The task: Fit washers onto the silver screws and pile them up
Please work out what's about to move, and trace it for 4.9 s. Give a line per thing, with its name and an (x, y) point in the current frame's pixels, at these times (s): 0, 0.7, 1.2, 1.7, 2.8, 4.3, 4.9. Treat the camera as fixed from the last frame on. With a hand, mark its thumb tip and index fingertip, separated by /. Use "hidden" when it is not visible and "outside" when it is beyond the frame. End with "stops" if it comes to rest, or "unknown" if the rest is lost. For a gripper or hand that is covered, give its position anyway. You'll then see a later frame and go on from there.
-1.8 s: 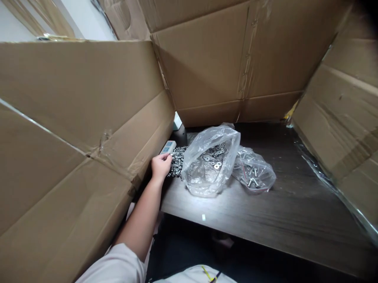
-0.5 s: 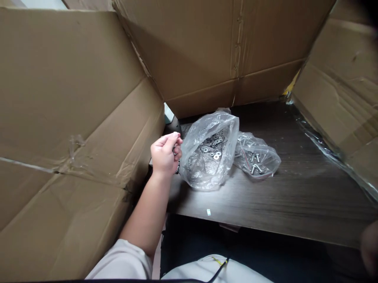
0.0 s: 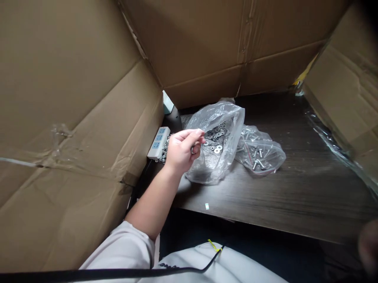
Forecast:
silver screw: (193, 149) (209, 164) (211, 167) (217, 162) (200, 148) (204, 155) (211, 171)
small silver lock washer: hidden hidden hidden hidden hidden (205, 155) (209, 171)
left hand: (203, 132)/(204, 135) (211, 144)/(220, 151) (207, 143)/(224, 150) (222, 154)/(223, 162) (200, 152)/(200, 148) (204, 153)/(205, 152) (206, 174)/(212, 170)

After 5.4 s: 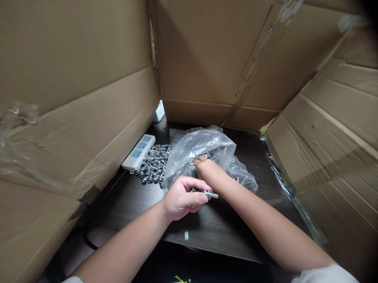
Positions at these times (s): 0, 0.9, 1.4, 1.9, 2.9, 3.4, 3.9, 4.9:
silver screw: (212, 195) (231, 173) (224, 178) (225, 179) stops
flat silver washer: hidden (238, 173) (225, 178) (226, 179) stops
silver hex nut: hidden (244, 189) (230, 178) (231, 180) stops
left hand: (209, 198)/(210, 192) (232, 174)/(227, 172) (225, 180)/(225, 177) (224, 183)/(228, 179) (225, 183)/(229, 179) stops
right hand: (200, 169)/(194, 165) (241, 175)/(237, 170) (231, 181)/(228, 176) (232, 181)/(226, 177) (231, 181)/(225, 182) (238, 179)/(224, 180) (233, 181)/(228, 184) (232, 184)/(226, 183)

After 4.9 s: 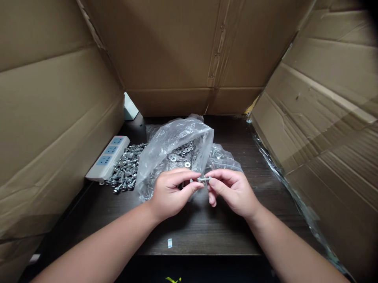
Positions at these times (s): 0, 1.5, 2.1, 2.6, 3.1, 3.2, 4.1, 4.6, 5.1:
right hand: (210, 182)/(205, 181) (211, 171)/(211, 188) (208, 180)/(203, 180) (213, 171)/(204, 177) (209, 176)/(208, 192) (210, 172)/(209, 196) (209, 173)/(209, 197) (207, 185)/(204, 176) (210, 171)/(209, 193)

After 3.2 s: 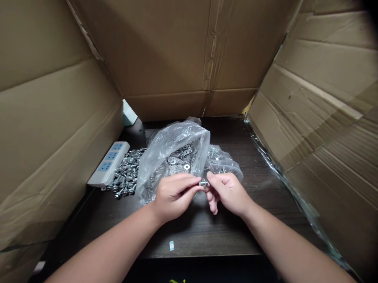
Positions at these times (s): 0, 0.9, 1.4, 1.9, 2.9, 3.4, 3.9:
right hand: (207, 173)/(208, 197) (206, 175)/(208, 197) (205, 186)/(202, 178) (208, 172)/(207, 194) (207, 177)/(207, 193) (206, 183)/(204, 177) (206, 172)/(206, 192)

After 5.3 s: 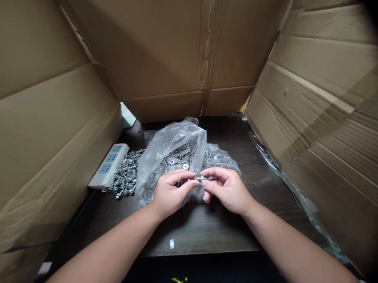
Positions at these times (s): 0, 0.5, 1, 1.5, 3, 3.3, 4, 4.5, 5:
left hand: (199, 181)/(199, 178) (201, 186)/(203, 182) (200, 184)/(201, 181) (201, 186)/(204, 183) (199, 182)/(199, 179) (201, 188)/(204, 185) (198, 182)/(199, 178) (202, 187)/(205, 184) (199, 182)/(199, 178)
right hand: (200, 182)/(199, 178) (205, 168)/(204, 188) (202, 183)/(201, 182) (205, 171)/(203, 189) (201, 184)/(201, 180) (204, 182)/(204, 189) (201, 185)/(202, 178) (202, 175)/(204, 191) (201, 184)/(200, 177)

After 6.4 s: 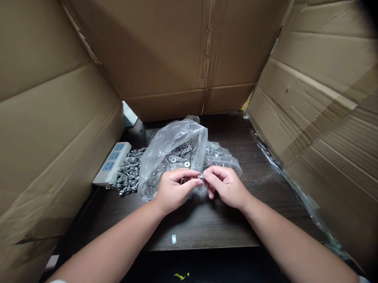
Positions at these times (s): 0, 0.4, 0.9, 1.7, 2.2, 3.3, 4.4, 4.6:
right hand: (203, 173)/(205, 184) (201, 178)/(199, 172) (203, 173)/(206, 187) (202, 173)/(207, 189) (201, 180)/(200, 178) (203, 177)/(205, 191) (203, 178)/(203, 185) (204, 175)/(207, 190)

